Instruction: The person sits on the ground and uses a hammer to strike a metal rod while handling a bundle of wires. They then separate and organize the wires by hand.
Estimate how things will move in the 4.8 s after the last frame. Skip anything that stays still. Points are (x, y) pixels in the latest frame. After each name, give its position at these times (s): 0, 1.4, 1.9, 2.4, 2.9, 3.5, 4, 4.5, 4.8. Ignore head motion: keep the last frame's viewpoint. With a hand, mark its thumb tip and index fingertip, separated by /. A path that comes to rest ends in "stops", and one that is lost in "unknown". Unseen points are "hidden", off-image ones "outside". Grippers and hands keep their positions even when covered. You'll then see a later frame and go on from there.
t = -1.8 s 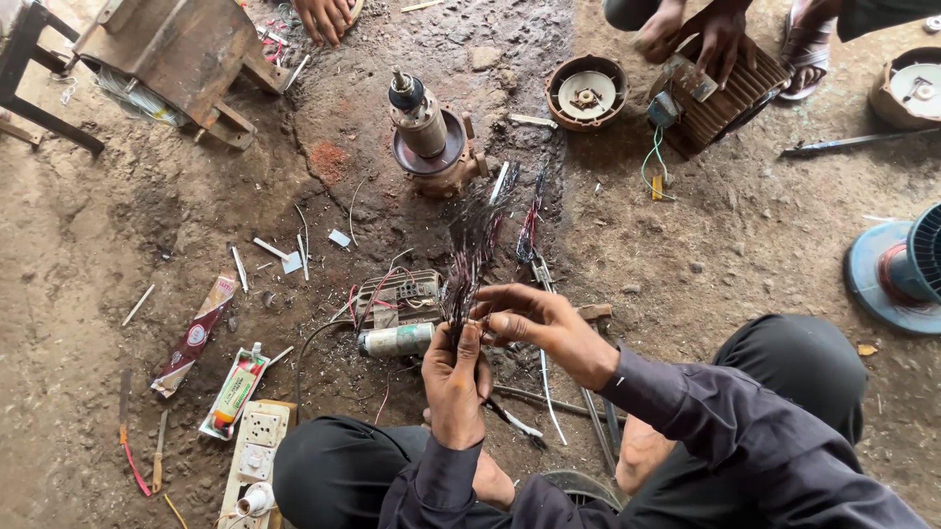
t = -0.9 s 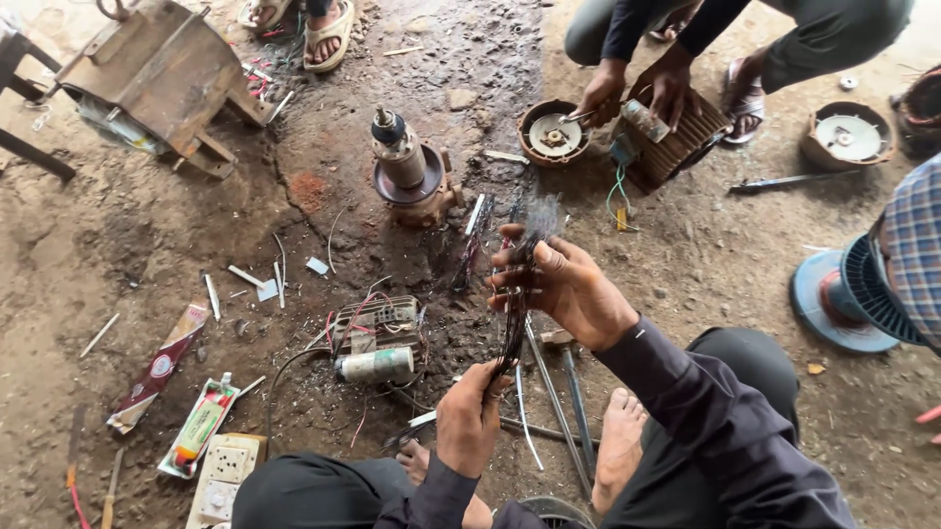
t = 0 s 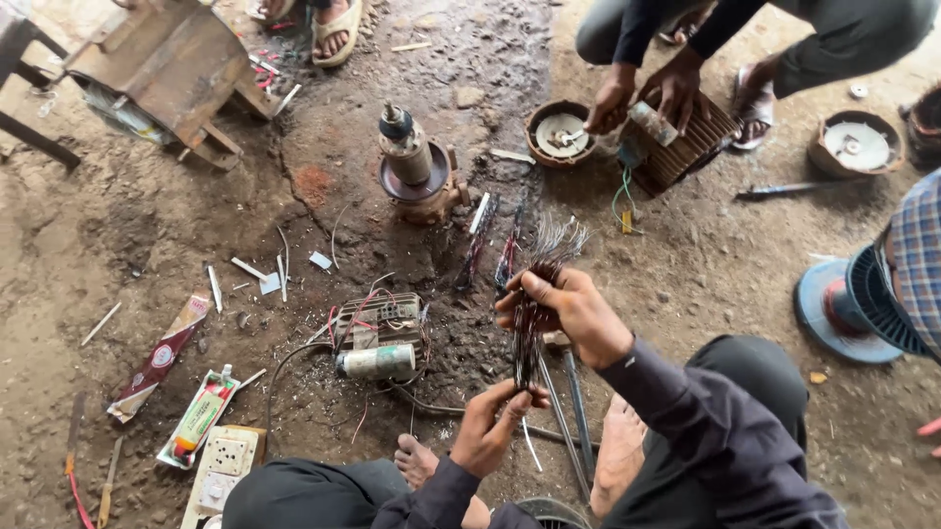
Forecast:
bundle of dark copper wires: (531, 316) (471, 336) (476, 340) (510, 335) (492, 389) (532, 372) (536, 396) (559, 417) (589, 450)
left hand: (522, 389)/(541, 387) (472, 370)/(481, 371) (485, 376)/(490, 380) (491, 379)/(506, 393) (489, 390)/(489, 382) (517, 400)/(509, 393) (531, 412)/(534, 398) (522, 430)/(524, 429) (537, 451)/(531, 446)
right hand: (531, 275)/(512, 288) (507, 340)/(502, 322) (502, 342)/(496, 314) (522, 299)/(500, 300) (479, 377)/(505, 374) (540, 339)/(539, 339) (554, 384)/(558, 377) (592, 413)/(623, 420) (608, 457)/(611, 448)

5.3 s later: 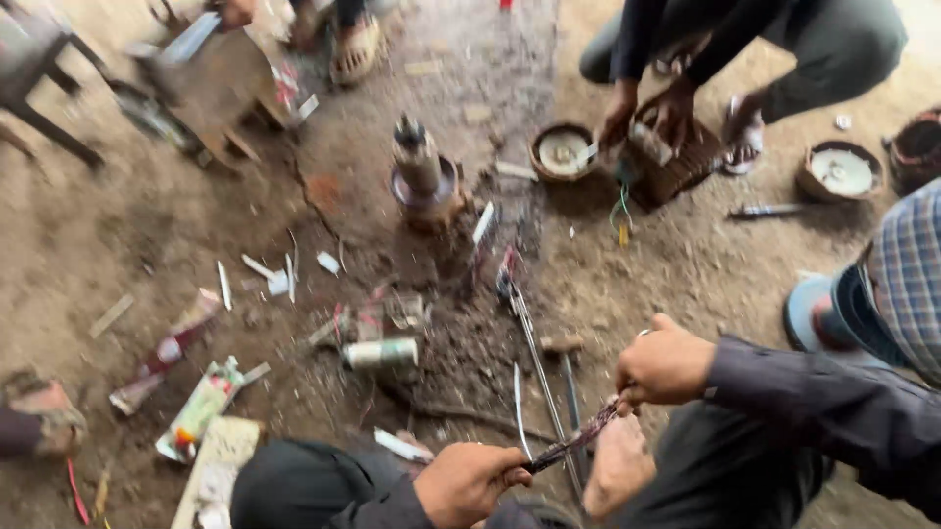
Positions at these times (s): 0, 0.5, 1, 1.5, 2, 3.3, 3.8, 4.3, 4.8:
bundle of dark copper wires: (579, 436) (521, 325) (517, 334) (497, 338) (501, 339) (510, 355) (504, 349) (513, 349) (502, 347)
left hand: (523, 488)/(522, 480) (508, 385)/(514, 368) (504, 377)/(522, 380) (503, 385)/(496, 388) (489, 381)/(498, 385) (501, 391)/(504, 390) (497, 384)/(506, 389) (508, 387)/(519, 387) (486, 382)/(507, 378)
right hand: (632, 417)/(634, 413) (541, 341)/(531, 313) (523, 361)/(523, 357) (518, 366)/(519, 354) (520, 365)/(514, 343) (534, 354)/(524, 342) (526, 364)/(513, 351) (533, 367)/(526, 353) (520, 371)/(522, 357)

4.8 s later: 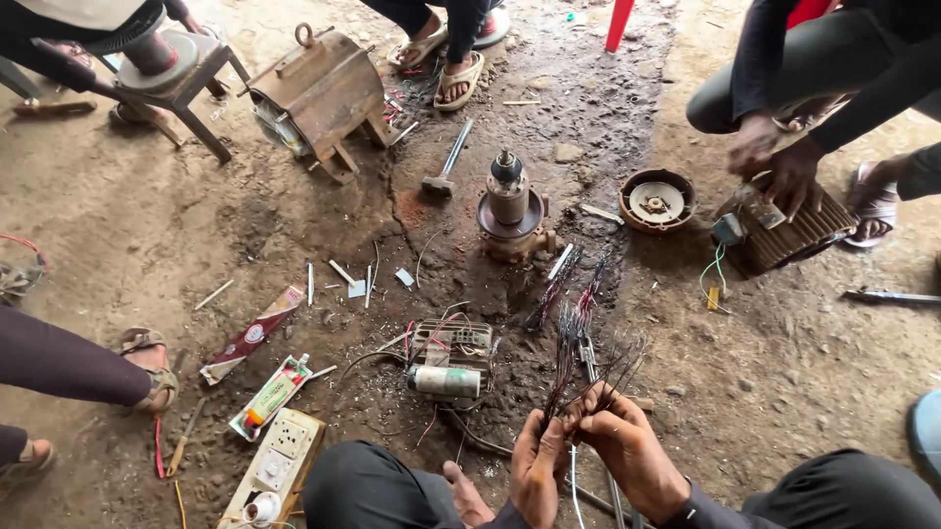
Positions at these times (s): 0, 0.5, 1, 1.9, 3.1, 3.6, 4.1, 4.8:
bundle of dark copper wires: (570, 388) (566, 396) (538, 375) (553, 380) (543, 384) stops
left hand: (549, 422)/(571, 421) (557, 421)/(561, 410) (530, 418)/(538, 438) (548, 425)/(556, 432) (535, 431)/(541, 438) (540, 438)/(543, 436) (543, 446)/(542, 441) (542, 446)/(541, 443)
right hand: (587, 416)/(590, 403) (643, 376)/(633, 379) (769, 334)/(759, 304) (583, 417)/(575, 412) (581, 421)/(575, 412) (579, 422)/(578, 415) (572, 431)/(564, 417) (572, 432)/(567, 421)

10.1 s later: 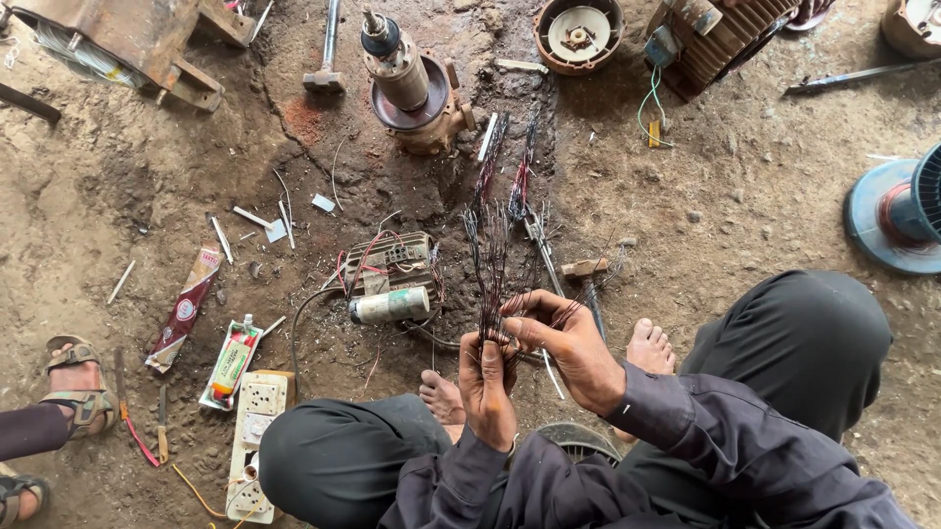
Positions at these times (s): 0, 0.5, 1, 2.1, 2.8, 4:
bundle of dark copper wires: (493, 291) (493, 294) (494, 295) (492, 297) (463, 291) (440, 288)
left hand: (489, 351)/(498, 340) (491, 350)/(500, 343) (488, 352)/(500, 343) (490, 349)/(500, 343) (471, 331)/(483, 332) (463, 321)/(475, 320)
right hand: (514, 325)/(508, 308) (516, 327)/(510, 300) (516, 328)/(512, 304) (513, 347)/(506, 330) (537, 313)/(522, 336) (544, 322)/(528, 353)

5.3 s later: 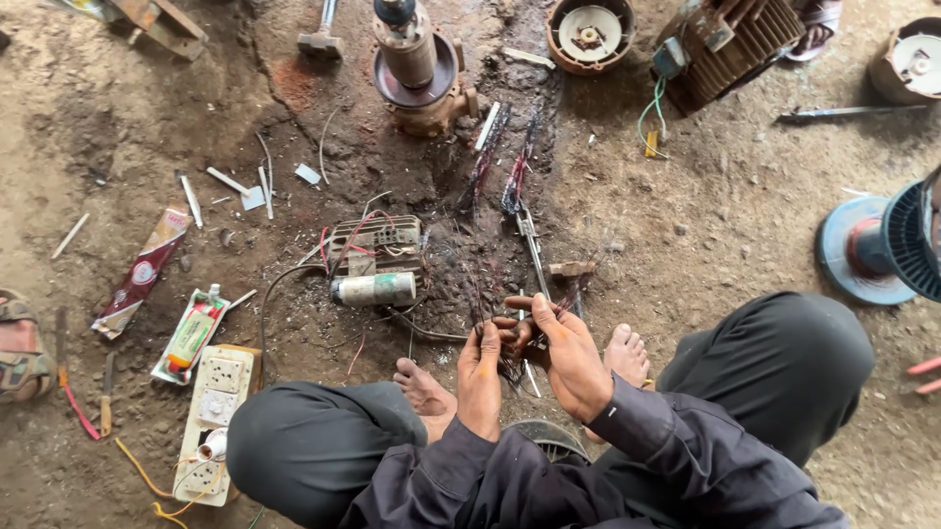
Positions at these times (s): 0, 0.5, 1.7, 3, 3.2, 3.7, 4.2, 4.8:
bundle of dark copper wires: (488, 312) (529, 318) (430, 277) (369, 285) (317, 293) (307, 288) (318, 288) (328, 275)
left hand: (487, 327)/(509, 324) (536, 358)/(528, 324) (441, 327)/(448, 317) (384, 333)/(396, 314) (346, 331)/(353, 309) (333, 323)/(335, 301) (349, 319)/(355, 305) (357, 313)/(362, 299)
right hand: (542, 300)/(509, 302) (574, 278)/(536, 280) (486, 267)/(467, 286) (557, 371)/(556, 364) (559, 340)/(551, 335) (583, 254)/(576, 249) (565, 277)/(555, 261) (578, 262)/(573, 223)

